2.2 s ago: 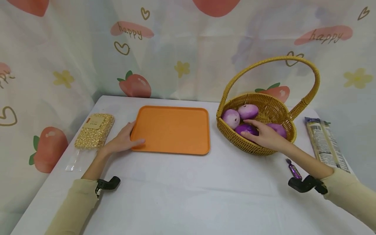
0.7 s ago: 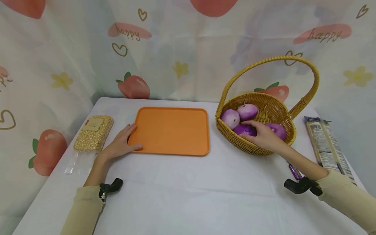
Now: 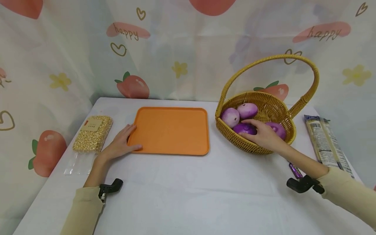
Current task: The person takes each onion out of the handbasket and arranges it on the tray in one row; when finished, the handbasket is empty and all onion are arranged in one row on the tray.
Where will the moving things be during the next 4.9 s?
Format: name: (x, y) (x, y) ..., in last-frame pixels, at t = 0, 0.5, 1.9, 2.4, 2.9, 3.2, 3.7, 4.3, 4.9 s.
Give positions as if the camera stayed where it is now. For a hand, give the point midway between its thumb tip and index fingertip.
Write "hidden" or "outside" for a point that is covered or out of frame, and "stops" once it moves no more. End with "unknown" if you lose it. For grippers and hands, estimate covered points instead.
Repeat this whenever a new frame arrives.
dark purple onion: (244, 131) (244, 131) (247, 132) (251, 133) (254, 132) (257, 130) (259, 125) (257, 129) (245, 131)

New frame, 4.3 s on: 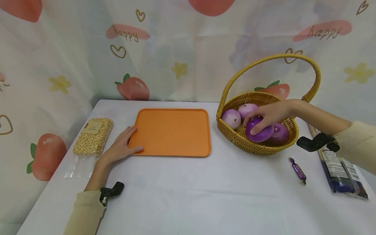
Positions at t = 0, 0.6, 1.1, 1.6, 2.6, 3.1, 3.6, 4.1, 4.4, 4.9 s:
dark purple onion: (259, 129) (246, 132) (231, 134) (205, 136) (182, 119) (173, 116) (161, 109) (156, 112) (155, 113) (155, 115)
right hand: (253, 129) (243, 131) (229, 132) (205, 134) (185, 112) (177, 108) (164, 103) (159, 106) (157, 107) (157, 110)

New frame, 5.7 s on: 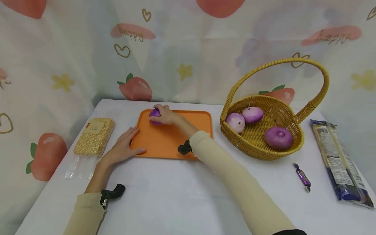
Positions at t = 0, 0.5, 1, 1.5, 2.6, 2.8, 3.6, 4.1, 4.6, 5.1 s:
right hand: (160, 113) (159, 113) (160, 112) (158, 113) (166, 106) (167, 105) (175, 109) (183, 116) (187, 123) (193, 127)

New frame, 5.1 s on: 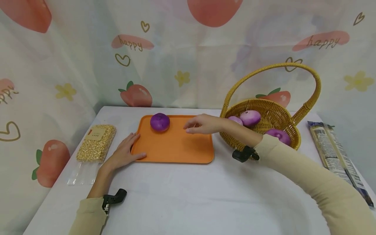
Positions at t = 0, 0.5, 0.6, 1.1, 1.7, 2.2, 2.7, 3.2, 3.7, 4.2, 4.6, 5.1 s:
right hand: (192, 131) (200, 130) (202, 130) (213, 129) (228, 130) (238, 127) (245, 117) (249, 113) stops

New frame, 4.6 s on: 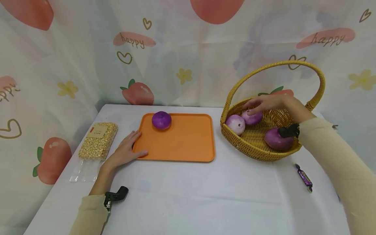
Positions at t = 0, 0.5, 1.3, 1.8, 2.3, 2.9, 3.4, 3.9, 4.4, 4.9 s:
right hand: (252, 111) (252, 111) (250, 110) (252, 109) (255, 108) (258, 106) (258, 106) (255, 109) stops

